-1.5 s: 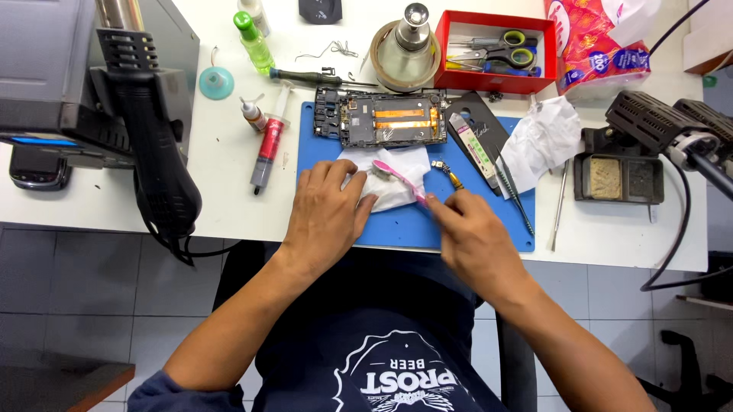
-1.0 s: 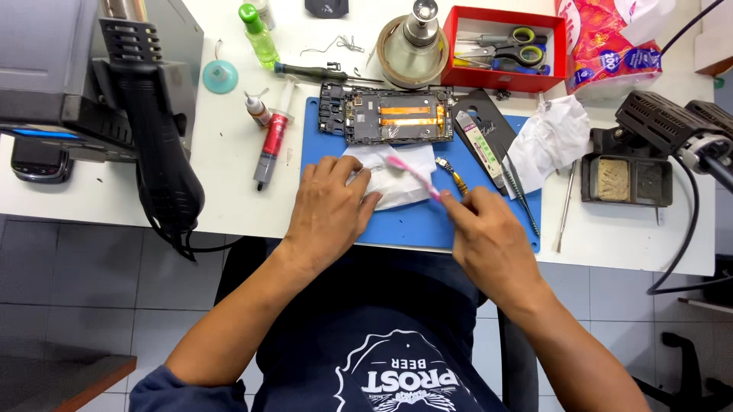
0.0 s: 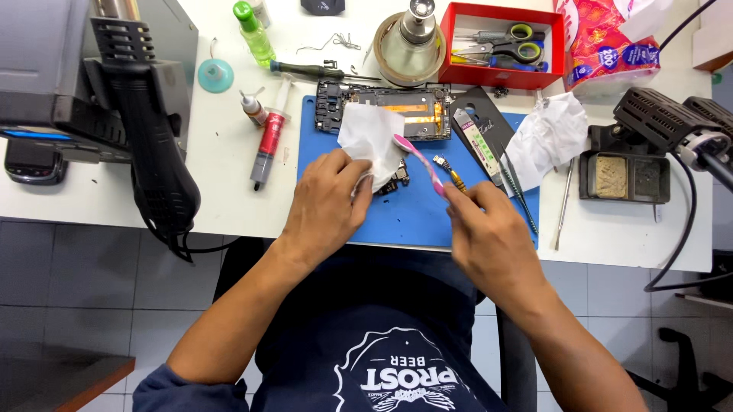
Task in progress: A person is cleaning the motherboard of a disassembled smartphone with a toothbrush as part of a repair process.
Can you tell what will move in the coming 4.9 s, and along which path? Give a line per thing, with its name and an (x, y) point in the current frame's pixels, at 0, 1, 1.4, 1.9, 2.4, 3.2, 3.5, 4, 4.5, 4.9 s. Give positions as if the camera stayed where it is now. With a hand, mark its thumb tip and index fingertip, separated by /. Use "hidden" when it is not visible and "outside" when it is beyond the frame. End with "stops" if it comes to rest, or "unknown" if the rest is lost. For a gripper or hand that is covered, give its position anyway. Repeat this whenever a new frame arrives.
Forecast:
pink toothbrush: (433, 175) (430, 204) (429, 191) (443, 186) (412, 208) (400, 200) (399, 197) (412, 173) (493, 89) (496, 64)
white tissue: (370, 144) (389, 157) (387, 161) (371, 149) (380, 169) (378, 162) (379, 159) (377, 155) (398, 125) (396, 117)
left hand: (370, 179)/(370, 168) (379, 185)/(377, 176) (372, 181)/(375, 170) (352, 172)/(355, 165) (351, 196)/(354, 172) (346, 189)/(347, 184) (340, 182)/(342, 180) (340, 173)/(336, 172) (358, 175)/(354, 176) (331, 163)/(312, 139)
right hand: (454, 204)/(445, 191) (458, 234)/(443, 221) (453, 221)/(444, 207) (462, 221)/(451, 205) (447, 228)/(429, 221) (445, 214)/(420, 209) (441, 204)/(413, 202) (435, 195)/(419, 182) (433, 134)/(442, 105) (429, 121)/(453, 129)

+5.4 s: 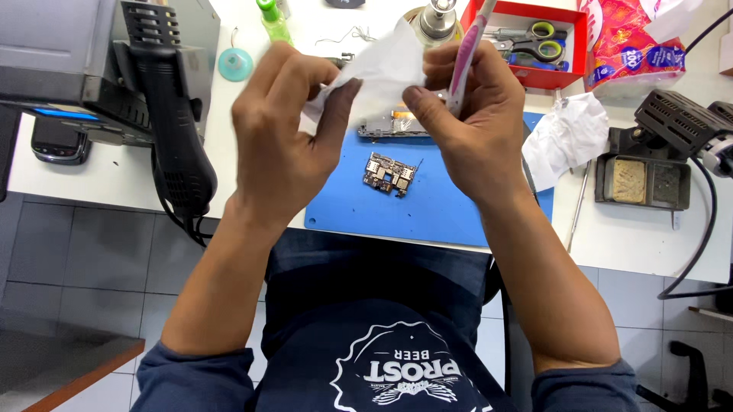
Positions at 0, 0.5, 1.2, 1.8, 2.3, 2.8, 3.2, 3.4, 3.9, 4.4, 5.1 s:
pink toothbrush: (468, 48) (446, 193) (430, 206) (430, 213) (444, 200) (434, 203) (438, 203) (431, 179) (417, 188) (437, 172) (482, 153)
white tissue: (372, 78) (362, 166) (364, 173) (381, 182) (383, 180) (380, 181) (381, 178) (382, 179) (379, 177) (377, 184) (330, 72)
left hand: (353, 78)/(333, 93) (399, 191)/(393, 197) (385, 185)/(384, 171) (395, 194)/(379, 181) (394, 189)/(376, 181) (392, 190)/(376, 183) (392, 188)/(377, 178) (391, 187)/(378, 182) (391, 188)/(373, 176) (387, 215)/(381, 162) (345, 115)/(336, 101)
right hand: (407, 92)/(431, 63) (458, 230)/(448, 203) (461, 247)/(441, 216) (461, 251)/(443, 224) (479, 233)/(457, 209) (471, 234)/(448, 213) (471, 228)/(448, 205) (460, 206)/(443, 191) (447, 222)/(430, 200) (464, 210)/(446, 189) (490, 187)/(484, 163)

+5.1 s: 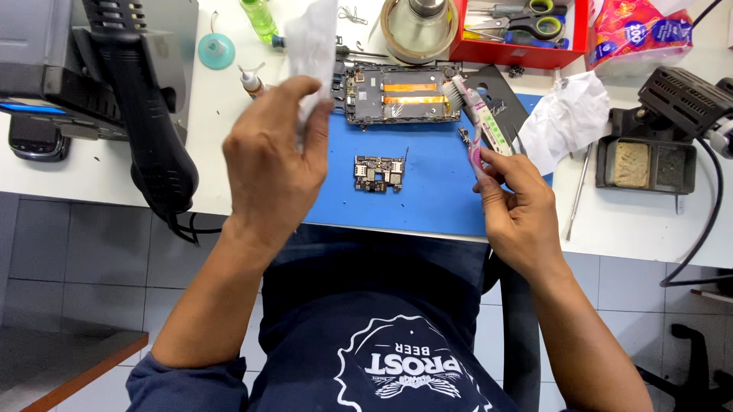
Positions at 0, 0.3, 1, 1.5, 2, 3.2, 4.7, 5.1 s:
pink toothbrush: (476, 140) (473, 139) (429, 200) (433, 179) (436, 183) (403, 192) (438, 176) (426, 200)
white tissue: (310, 57) (335, 138) (344, 142) (344, 144) (345, 142) (347, 147) (346, 145) (341, 141)
left hand: (328, 103)/(318, 89) (373, 171)/(383, 121) (376, 190)/(380, 169) (377, 191)/(380, 161) (379, 189)/(381, 159) (348, 187)/(362, 169) (366, 193)/(367, 143) (363, 195)/(366, 146)
right hand: (484, 176)/(478, 151) (472, 179)/(470, 153) (471, 224)/(446, 208) (472, 200)/(450, 187) (483, 206)/(458, 193) (456, 211)/(421, 190) (480, 203)/(454, 184) (468, 228)/(441, 209)

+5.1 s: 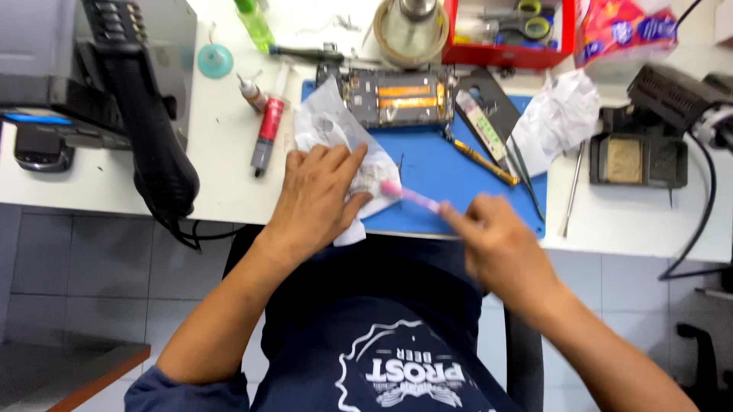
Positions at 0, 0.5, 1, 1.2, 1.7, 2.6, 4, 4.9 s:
pink toothbrush: (426, 203) (459, 172) (436, 155) (440, 140) (456, 133) (428, 196) (431, 200) (484, 150)
white tissue: (341, 147) (349, 154) (344, 145) (333, 132) (320, 120) (361, 147) (368, 147) (366, 131)
left hand: (364, 199)/(365, 151) (362, 206)/(359, 200) (371, 180)/(371, 182) (346, 139)/(342, 144) (291, 121)/(291, 124) (374, 178)/(366, 184) (364, 186)/(366, 178) (343, 148)/(336, 153)
right hand: (468, 229)/(441, 211) (484, 197)/(468, 185) (453, 180)/(443, 167) (457, 172)/(449, 156) (460, 171)/(460, 151) (465, 227)/(441, 200) (469, 222)/(447, 213) (487, 187)/(488, 160)

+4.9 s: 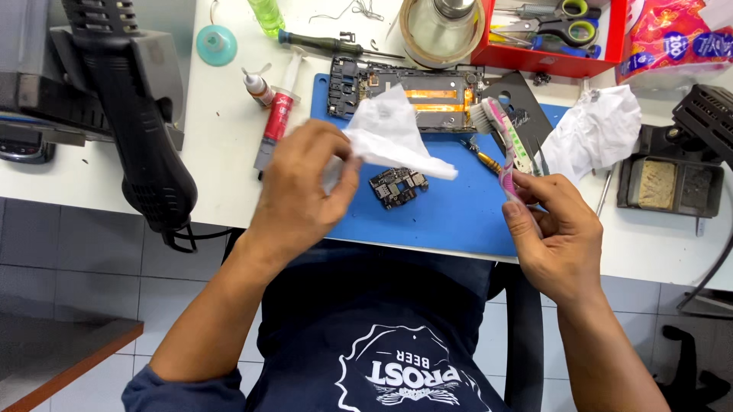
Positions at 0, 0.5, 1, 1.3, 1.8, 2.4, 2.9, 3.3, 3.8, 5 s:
pink toothbrush: (508, 164) (498, 161) (493, 168) (489, 171) (452, 221) (446, 217) (444, 210) (476, 198) (459, 214) (466, 201)
white tissue: (384, 140) (334, 112) (347, 145) (366, 146) (381, 165) (381, 166) (381, 164) (388, 166) (398, 192) (406, 184)
left hand: (358, 157)/(349, 162) (333, 141)/(329, 125) (363, 172)/(358, 179) (390, 191)/(389, 189) (395, 206)/(394, 197) (393, 203)/(389, 202) (390, 209)/(388, 205) (402, 196)/(395, 196) (418, 206)/(407, 187) (412, 194)/(421, 187)
right hand: (509, 205)/(512, 175) (499, 199)/(501, 177) (497, 203)/(496, 181) (500, 205)/(497, 187) (484, 250)/(473, 226) (469, 248)/(464, 226) (468, 240)/(460, 217) (492, 228)/(485, 209) (478, 246)/(471, 223) (489, 229)/(479, 214)

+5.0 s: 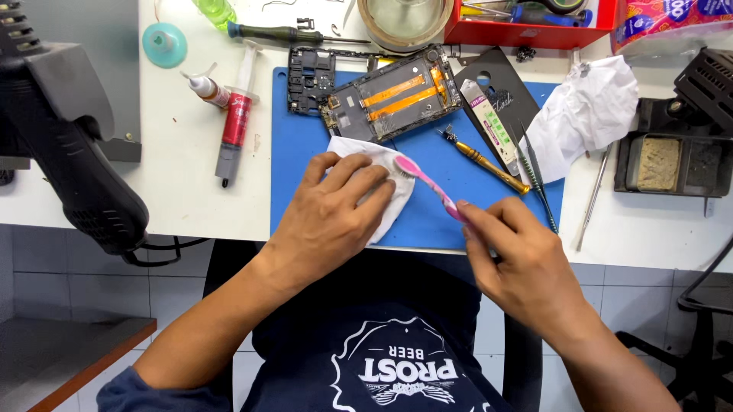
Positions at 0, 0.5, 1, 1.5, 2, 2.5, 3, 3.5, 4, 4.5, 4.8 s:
pink toothbrush: (443, 197) (435, 210) (428, 203) (436, 144) (388, 121) (392, 109) (440, 97) (425, 115) (506, 154) (430, 176) (451, 128)
white tissue: (376, 183) (373, 185) (371, 188) (358, 176) (317, 183) (310, 169) (362, 198) (389, 170) (377, 189) (368, 250) (346, 226)
left hand: (383, 193)/(392, 185) (373, 191)/(375, 198) (371, 196)/(379, 195) (361, 188)/(353, 193) (300, 186)/(310, 181) (295, 183)/(298, 176) (318, 189)/(312, 134) (349, 173)/(340, 157) (385, 175)/(381, 189) (387, 262)/(363, 180) (342, 197)/(332, 189)
right hand: (468, 226)/(457, 210) (469, 244)/(448, 215) (470, 237)/(440, 205) (440, 186)/(446, 144) (404, 131)/(408, 128) (398, 124)/(405, 121) (385, 170)/(381, 165) (407, 170)/(415, 130) (435, 198)/(450, 166) (401, 231)/(385, 219) (414, 187)/(404, 182)

